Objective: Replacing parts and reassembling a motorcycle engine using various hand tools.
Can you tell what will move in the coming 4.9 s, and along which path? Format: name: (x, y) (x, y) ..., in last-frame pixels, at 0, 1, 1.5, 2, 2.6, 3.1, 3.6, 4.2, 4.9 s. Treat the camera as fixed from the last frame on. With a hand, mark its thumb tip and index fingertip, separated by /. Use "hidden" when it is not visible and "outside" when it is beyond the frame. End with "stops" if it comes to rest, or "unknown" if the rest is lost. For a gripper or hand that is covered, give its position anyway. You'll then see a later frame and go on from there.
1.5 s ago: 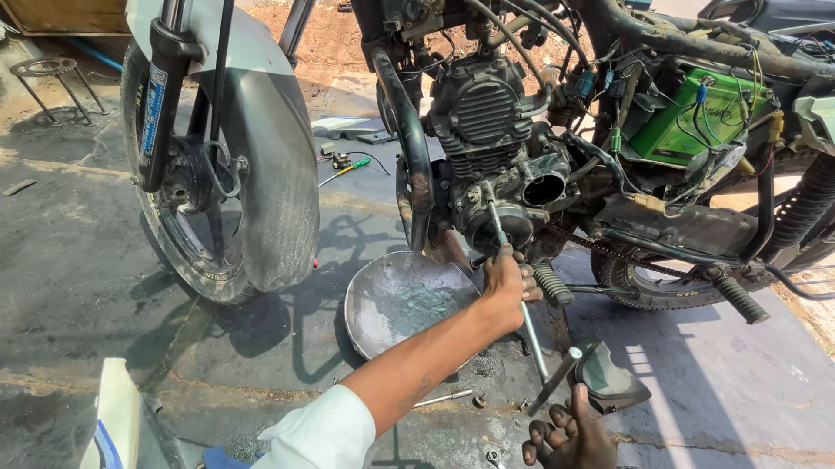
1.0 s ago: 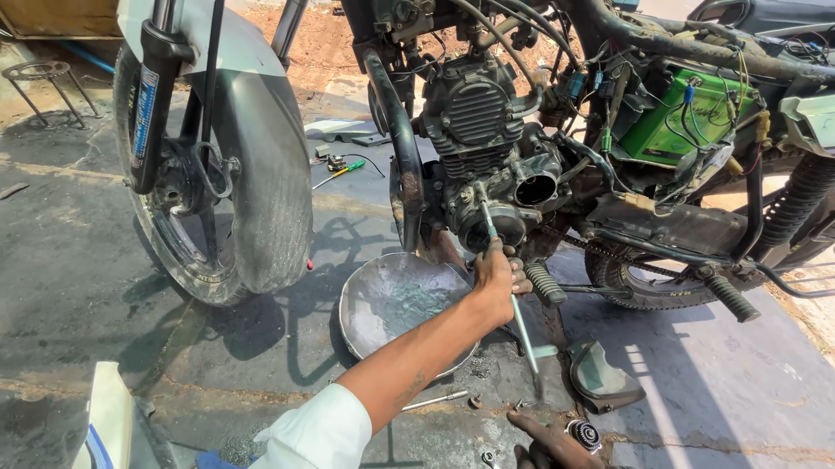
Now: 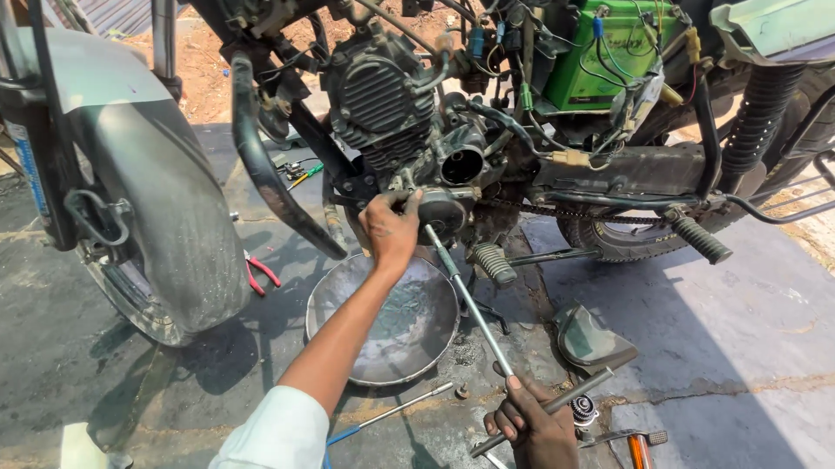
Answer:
silver T-handle socket wrench: (475, 313) (485, 283) (484, 267) (472, 256) (467, 262) (467, 280) (477, 281) (471, 278) (492, 279)
left hand: (420, 194)/(408, 194) (451, 190)/(418, 204) (442, 189)/(419, 188) (680, 388)/(601, 348) (429, 298)/(433, 334) (489, 306)/(497, 319) (487, 287)/(501, 302) (473, 267)/(490, 283) (483, 240)/(494, 253)
right hand: (515, 383)/(496, 371) (505, 342)/(492, 329) (499, 325)/(479, 307) (503, 322)/(486, 315) (513, 341)/(500, 282) (473, 389)/(485, 365) outside/(489, 463) (506, 406)/(509, 367) (477, 460)/(464, 442)

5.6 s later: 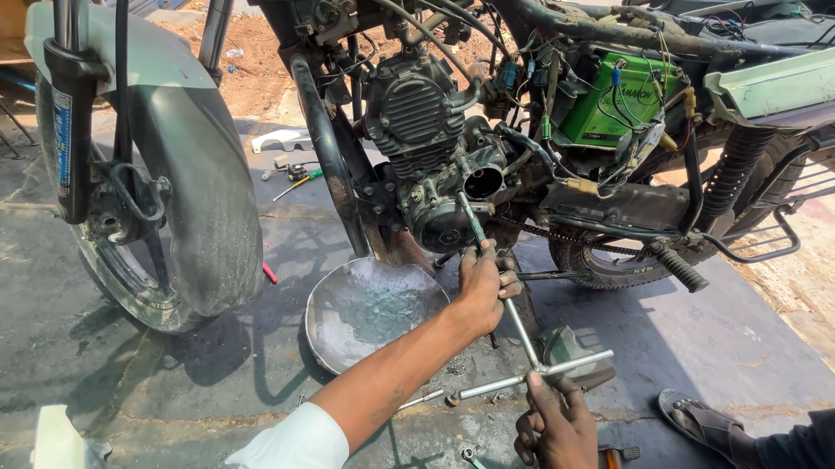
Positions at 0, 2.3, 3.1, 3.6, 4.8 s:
left hand: (488, 240)/(493, 243) (449, 210)/(436, 196) (436, 230)/(430, 221) (424, 210)/(420, 227) (414, 210)/(411, 224)
right hand: (534, 380)/(541, 379) (507, 432)/(522, 428) (457, 223)/(464, 219) (508, 218)/(504, 218) (503, 218)/(502, 224)

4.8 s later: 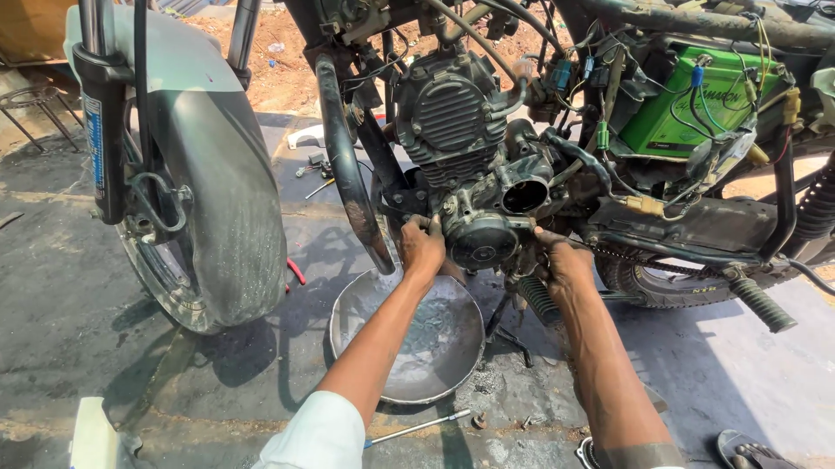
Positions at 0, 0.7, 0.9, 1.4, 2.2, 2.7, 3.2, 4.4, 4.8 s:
silver T-handle socket wrench: hidden outside outside outside outside (488, 421) (461, 325) (460, 318) (455, 324)
long dark engine bolt: hidden hidden hidden (450, 454) (432, 460) (419, 464) stops
long dark engine bolt: hidden hidden hidden (459, 447) (444, 456) (430, 463) stops
left hand: (438, 216)/(434, 230) (476, 375)/(459, 352) (489, 447)/(481, 420) (446, 448)/(445, 434) (440, 467)/(434, 451) (465, 335)/(455, 301) (453, 241)/(442, 217) (455, 262)/(464, 278) (449, 255)/(457, 269)
right hand: (538, 229)/(537, 235) (508, 447)/(500, 438) (508, 457)/(502, 442) (465, 446)/(463, 439) outside outside/(511, 464) (470, 374)/(457, 391) outside/(432, 464) (471, 416)/(477, 416)

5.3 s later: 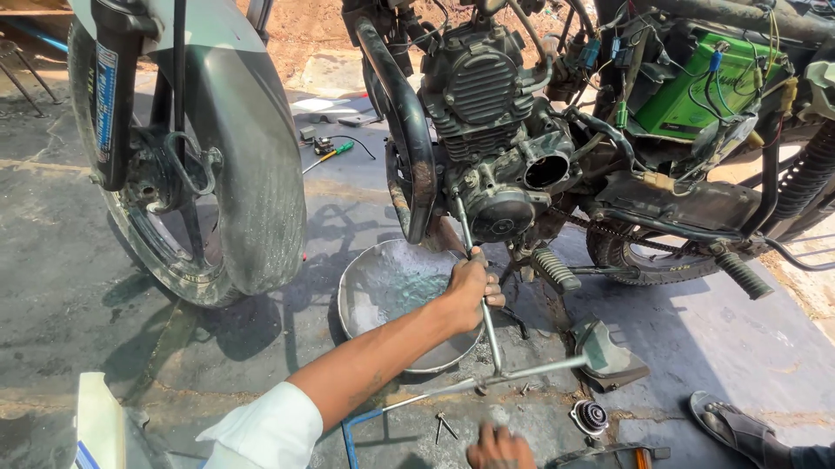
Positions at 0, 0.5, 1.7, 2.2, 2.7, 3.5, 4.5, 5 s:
silver T-handle socket wrench: (483, 297) (476, 303) (474, 321) (477, 316) (477, 304) (493, 317) (481, 318) (482, 315)
left hand: (478, 251)/(485, 268) (468, 246)/(475, 259) (434, 246)/(444, 254) (461, 251)/(466, 241) (481, 274)/(487, 297) (495, 292)/(495, 304) (466, 252)/(476, 274) (474, 274)/(483, 292)

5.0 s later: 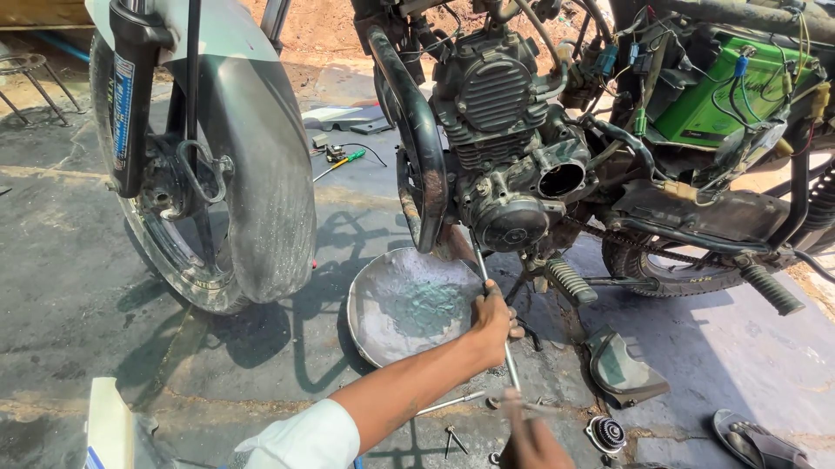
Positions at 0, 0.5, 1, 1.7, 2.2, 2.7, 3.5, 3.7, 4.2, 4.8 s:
silver T-handle socket wrench: (497, 320) (495, 329) (498, 325) (499, 325) (498, 323) (492, 326) (508, 352) (499, 326) (509, 327) (564, 423)
left hand: (489, 278)/(498, 297) (482, 269)/(491, 287) (465, 235)/(472, 243) (482, 261)/(489, 274) (479, 270)/(494, 292) (474, 251)/(486, 269) (483, 265)/(489, 272) (464, 242)/(470, 244) (471, 251)/(469, 259) (477, 265)/(483, 270)

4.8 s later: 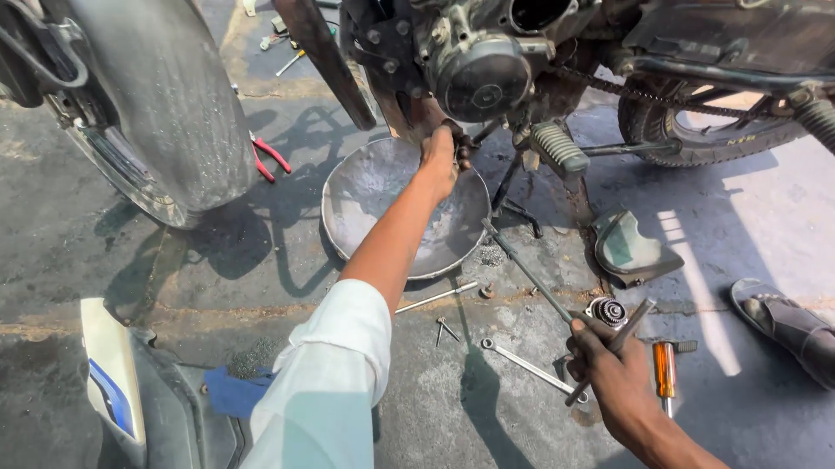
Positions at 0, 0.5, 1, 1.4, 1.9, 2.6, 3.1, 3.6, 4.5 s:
silver T-handle socket wrench: (541, 287) (559, 230) (533, 208) (516, 198) (509, 193) (513, 196) (514, 200) (510, 215) (493, 222)
left hand: (453, 130)/(461, 135) (474, 126)/(460, 116) (474, 125)/(473, 123) (475, 130)/(473, 127) (482, 128)/(479, 127) (522, 179)/(526, 206) (508, 162)/(519, 187) (505, 172)/(510, 175) (489, 151)/(498, 171)
right hand: (574, 325)/(567, 336) (587, 270)/(572, 278) (555, 243)/(542, 248) (537, 239)/(525, 248) (526, 239)/(518, 251) (513, 264)/(531, 212) (531, 301)/(540, 299) (550, 288)/(540, 292) (492, 357)/(479, 349)

